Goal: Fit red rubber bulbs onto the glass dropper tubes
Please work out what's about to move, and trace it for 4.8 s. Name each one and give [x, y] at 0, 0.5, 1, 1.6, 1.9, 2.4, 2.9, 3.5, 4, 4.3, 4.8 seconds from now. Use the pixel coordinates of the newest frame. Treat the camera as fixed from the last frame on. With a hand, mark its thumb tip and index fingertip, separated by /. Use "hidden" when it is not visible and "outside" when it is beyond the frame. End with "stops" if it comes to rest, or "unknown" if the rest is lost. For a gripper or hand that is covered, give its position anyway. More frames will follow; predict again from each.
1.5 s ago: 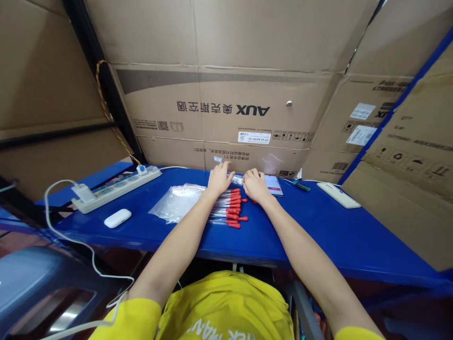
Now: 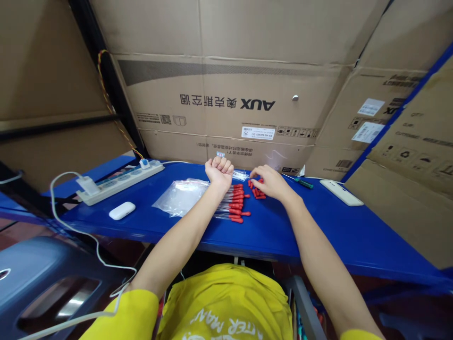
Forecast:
red rubber bulb: hidden [259, 193] [256, 186] [242, 180] [242, 180] [237, 175] [234, 175] [239, 172] [237, 175] [237, 176] [242, 174]
left hand: [213, 156]/[215, 168] [213, 154]/[215, 164] [220, 151]/[224, 150] [230, 157]/[222, 156] [226, 157]/[223, 154] [219, 149]/[217, 157] [218, 149]/[215, 156] [218, 145]/[216, 153] [209, 148]/[208, 161] [209, 150]/[209, 164] [215, 148]/[214, 163]
right hand: [253, 182]/[251, 181] [264, 201]/[261, 198] [262, 198]/[259, 196] [243, 186]/[240, 183] [243, 185]/[240, 183] [235, 179]/[236, 177] [231, 180]/[231, 177] [236, 176]/[236, 172] [237, 181]/[236, 178] [240, 180]/[237, 179] [242, 179]/[241, 177]

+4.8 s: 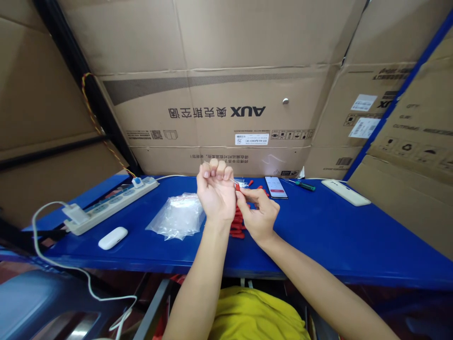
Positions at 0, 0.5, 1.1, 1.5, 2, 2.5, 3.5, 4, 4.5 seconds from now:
clear glass dropper tube: [226, 183] [231, 184] [231, 185] [232, 185] [229, 185] [221, 190] [227, 194] [223, 194] [254, 197]
red rubber bulb: [238, 188] [244, 187] [244, 186] [243, 187] [240, 189] [235, 194] [240, 197] [234, 198] [243, 194]
left hand: [206, 164]/[206, 180] [212, 162]/[211, 180] [211, 160]/[212, 179] [210, 161]/[213, 180] [210, 162]/[215, 183] [200, 169]/[202, 187] [208, 171]/[209, 190] [203, 169]/[211, 188] [250, 198]/[254, 180]
right hand: [239, 193]/[237, 192] [244, 192]/[244, 192] [246, 191]/[245, 191] [244, 192]/[243, 192] [240, 192]/[241, 192] [238, 200]/[237, 195] [242, 202]/[241, 204] [239, 203]/[239, 193] [243, 195]/[249, 200]

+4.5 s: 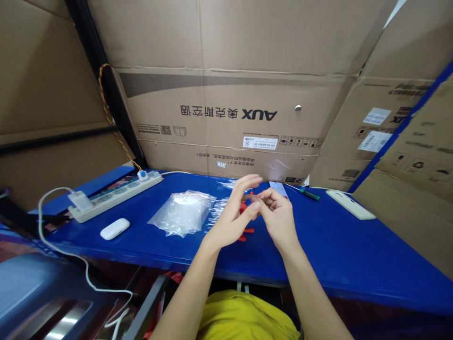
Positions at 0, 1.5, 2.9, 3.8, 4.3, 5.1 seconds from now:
clear glass dropper tube: [260, 201] [238, 209] [220, 213] [221, 215] [229, 207] [247, 204]
red rubber bulb: [250, 197] [223, 204] [210, 206] [213, 211] [218, 197] [235, 199]
left hand: [258, 202]/[263, 184] [217, 192]/[232, 199] [186, 174]/[185, 196] [193, 175]/[191, 199] [196, 170]/[201, 183] [238, 204]/[236, 201]
right hand: [250, 197]/[255, 203] [245, 213]/[246, 224] [226, 220]/[224, 226] [226, 220]/[226, 230] [234, 212]/[231, 220] [254, 208]/[250, 214]

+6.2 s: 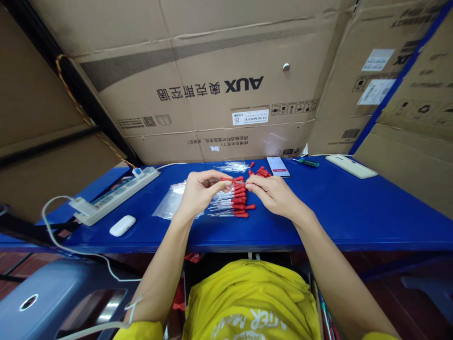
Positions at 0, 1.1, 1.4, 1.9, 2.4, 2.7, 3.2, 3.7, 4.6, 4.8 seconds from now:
clear glass dropper tube: [242, 183] [241, 183] [239, 187] [244, 176] [237, 186] [238, 184] [241, 188] [244, 191] stops
red rubber bulb: [229, 180] [228, 181] [224, 183] [231, 171] [246, 182] [249, 178] [251, 182] [258, 185] [258, 191] [255, 190]
left hand: [233, 182]/[231, 181] [237, 185]/[232, 182] [247, 190]/[242, 188] [229, 170]/[231, 164] [244, 186]/[243, 191] [241, 184]/[238, 194] [244, 188]/[244, 195] [246, 191]/[244, 205] [248, 197]/[245, 206] [249, 197]/[246, 205]
right hand: [247, 186]/[247, 193] [244, 187]/[248, 197] [243, 187]/[249, 200] [245, 181]/[247, 187] [249, 176]/[248, 172] [252, 176]/[251, 170] [251, 182]/[253, 181] [254, 190]/[256, 185] [252, 195]/[255, 193] [251, 197]/[255, 194]

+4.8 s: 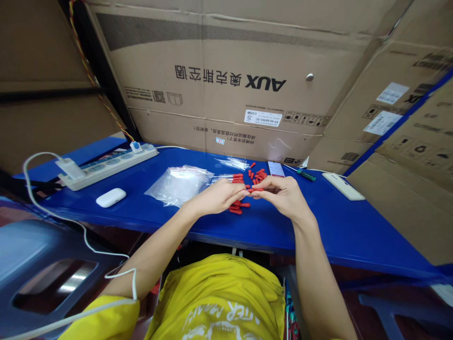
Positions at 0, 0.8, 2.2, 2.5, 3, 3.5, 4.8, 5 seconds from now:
red rubber bulb: [255, 190] [252, 184] [238, 176] [238, 176] [238, 176] [238, 176] hidden hidden
clear glass dropper tube: hidden hidden hidden hidden hidden [240, 160] [231, 164] [231, 173]
left hand: [249, 194]/[243, 202] [245, 186]/[243, 187] [221, 157]/[229, 148] [203, 148]/[204, 181] [181, 140]/[209, 129] [179, 137]/[208, 146] [228, 166]/[232, 164] [233, 178]/[239, 180]
right hand: [252, 194]/[255, 193] [252, 187]/[254, 185] [257, 166]/[256, 165] [251, 161]/[249, 160] [247, 161]/[244, 162] [248, 164]/[244, 161] [238, 170]/[238, 170] [236, 177]/[236, 177]

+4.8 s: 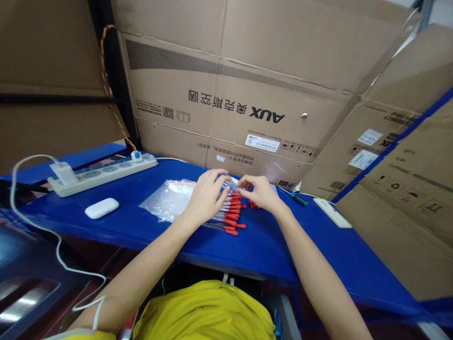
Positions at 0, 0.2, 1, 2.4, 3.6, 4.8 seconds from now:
clear glass dropper tube: [232, 184] [232, 193] [231, 194] [234, 193] [236, 192] [235, 197]
red rubber bulb: hidden hidden [261, 205] [259, 188] [246, 191] [246, 197]
left hand: [230, 187]/[234, 184] [233, 198]/[238, 201] [233, 194]/[234, 198] [236, 195]/[232, 200] [234, 195]/[231, 200] [233, 201]/[230, 203]
right hand: [238, 190]/[237, 190] [236, 198]/[236, 197] [263, 209]/[262, 205] [254, 190]/[258, 189] [244, 195]/[246, 191] [242, 203]/[242, 198]

